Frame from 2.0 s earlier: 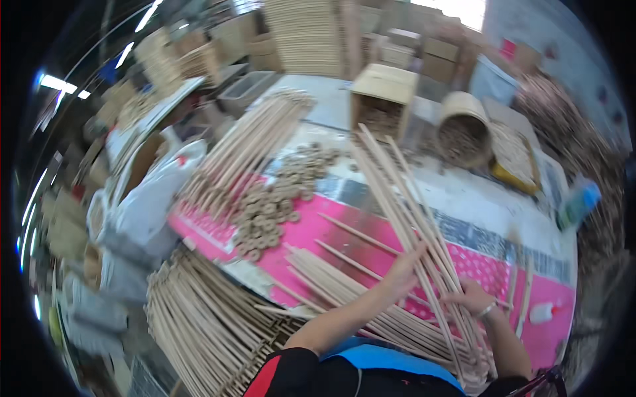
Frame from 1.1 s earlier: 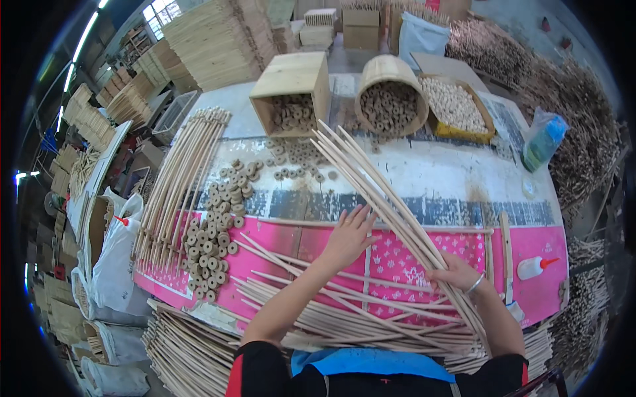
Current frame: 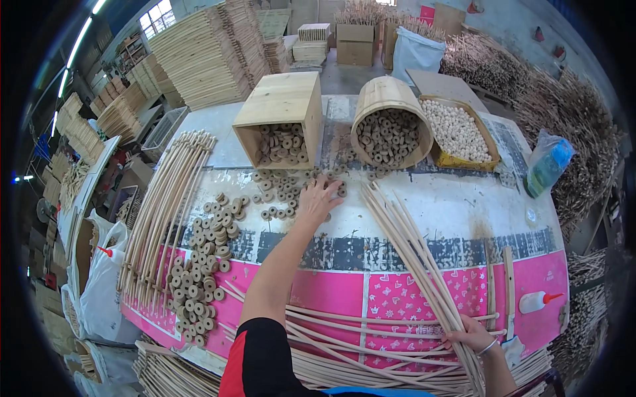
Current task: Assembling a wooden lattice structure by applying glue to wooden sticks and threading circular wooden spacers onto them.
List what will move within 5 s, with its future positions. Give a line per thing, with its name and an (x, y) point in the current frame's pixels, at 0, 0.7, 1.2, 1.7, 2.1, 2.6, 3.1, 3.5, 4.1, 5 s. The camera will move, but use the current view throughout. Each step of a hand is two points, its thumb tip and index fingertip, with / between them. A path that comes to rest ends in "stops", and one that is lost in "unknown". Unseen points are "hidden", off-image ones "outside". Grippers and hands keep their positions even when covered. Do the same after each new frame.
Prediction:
bundle of long wooden sticks: (428, 275) (433, 273) (424, 265) (419, 269) (420, 270) (427, 265) (418, 276) (412, 286) (409, 283) (408, 277)
handful of round wooden spacers: (328, 187) (332, 185) (326, 202) (316, 205) (325, 209) (322, 242) (301, 200) (300, 197) (298, 200) (313, 214)
left hand: (341, 200)/(338, 182) (338, 188)/(334, 178) (324, 186)/(331, 184) (317, 188)/(324, 180) (326, 194)/(325, 187) (329, 232)/(325, 222) (304, 203)/(295, 181) (306, 206)/(294, 173) (300, 205)/(281, 165) (309, 210)/(306, 194)
right hand: (448, 335)/(445, 326) (451, 337)/(447, 326) (448, 338)/(448, 319) (447, 341)/(447, 323) (444, 341)/(446, 323) (443, 323)/(445, 309) (447, 343)/(445, 327) (445, 349)/(444, 331) (445, 347)/(447, 328) (446, 342)/(451, 325)

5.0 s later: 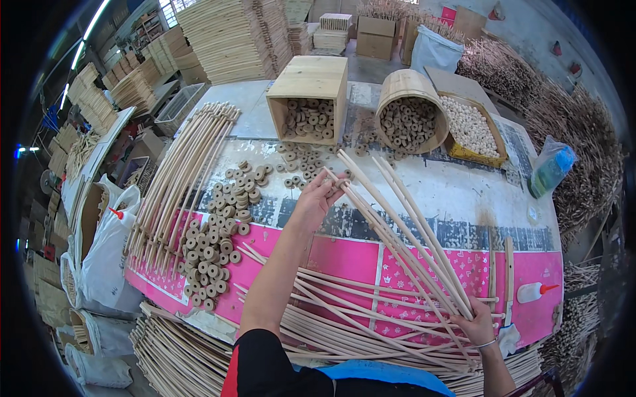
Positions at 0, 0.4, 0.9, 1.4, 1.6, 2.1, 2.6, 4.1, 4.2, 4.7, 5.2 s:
bundle of long wooden sticks: (417, 253) (427, 250) (430, 250) (420, 254) (420, 255) (424, 250) (433, 243) (415, 260) (410, 260) stops
handful of round wooden spacers: (333, 186) (333, 204) (336, 211) (329, 188) (328, 188) (379, 214) hidden hidden hidden hidden hidden
left hand: (330, 180)/(327, 167) (336, 186)/(345, 188) (341, 197)/(345, 189) (326, 181)/(323, 161) (326, 183)/(322, 162) (374, 211)/(366, 195) (353, 179)/(356, 169) (313, 174)/(324, 176) (316, 175)/(328, 178) (331, 185)/(329, 174) (335, 185)/(335, 175)
right hand: (449, 319)/(455, 303) (451, 313)/(458, 301) (453, 311)/(455, 291) (443, 326)/(442, 306) (444, 326)/(442, 307) (444, 314)/(444, 296) (455, 303)/(456, 286) (446, 302)/(445, 301) (444, 307)/(440, 304) (445, 308)/(437, 305) (446, 301)/(442, 301)

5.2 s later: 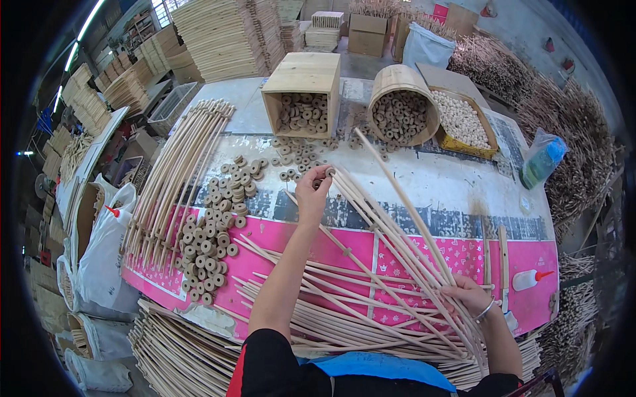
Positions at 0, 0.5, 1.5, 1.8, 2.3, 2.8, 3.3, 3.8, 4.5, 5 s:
handful of round wooden spacers: (322, 179) (347, 201) (347, 189) hidden hidden hidden hidden hidden hidden hidden
handful of round wooden spacers: hidden hidden hidden hidden (314, 180) (312, 181) (317, 174) (319, 180) (371, 211) (320, 169)
left hand: (331, 177)/(330, 167) (348, 194)/(351, 186) (349, 175)/(354, 176) (332, 190)/(331, 177) (317, 193)/(320, 180) (316, 191)/(321, 182) (313, 164)/(321, 164) (317, 169)/(325, 169) (374, 204)/(378, 204) (328, 177)/(330, 168)
right hand: (443, 288)/(438, 288) (441, 266)/(440, 264) (437, 282)/(432, 284) (443, 266)/(440, 270) (441, 268)/(437, 273) (445, 265)/(438, 261) (435, 276)/(432, 275) (438, 271)/(434, 269) (431, 255)/(429, 253) (441, 252)/(438, 249)

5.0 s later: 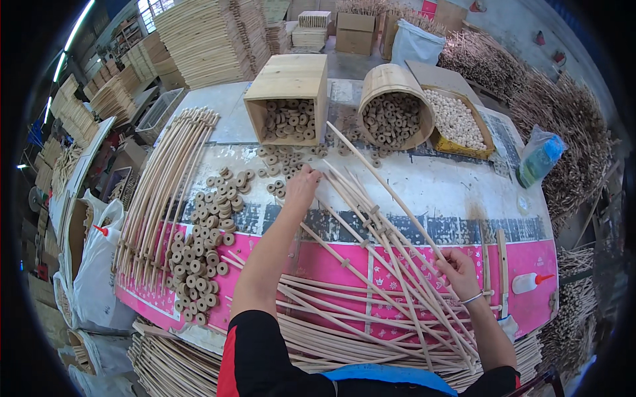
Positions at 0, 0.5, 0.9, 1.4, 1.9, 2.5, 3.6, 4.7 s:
bundle of long wooden sticks: (402, 252) (399, 254) (396, 256) (400, 261) (412, 270) (399, 260) (423, 193) (403, 202)
small bunch of wooden sticks: (358, 299) (358, 299) (358, 299) (358, 299) (358, 299) (358, 299) (358, 299) (375, 282)
handful of round wooden spacers: (310, 177) (304, 180) (296, 189) (318, 198) (310, 246) (366, 280) (358, 286) (283, 305)
left hand: (318, 185)/(320, 175) (299, 166)/(307, 169) (298, 178)/(303, 171) (330, 194)/(329, 181) (320, 240)/(326, 240) (379, 275)/(382, 262) (373, 285)/(377, 270) (284, 290)/(290, 279)
right hand: (439, 261)/(436, 258) (442, 282)/(436, 278) (440, 287)/(435, 282) (434, 281)/(429, 278) (423, 275)/(452, 237) (387, 283)/(404, 243) (434, 201)/(430, 173) (406, 304)/(409, 290)

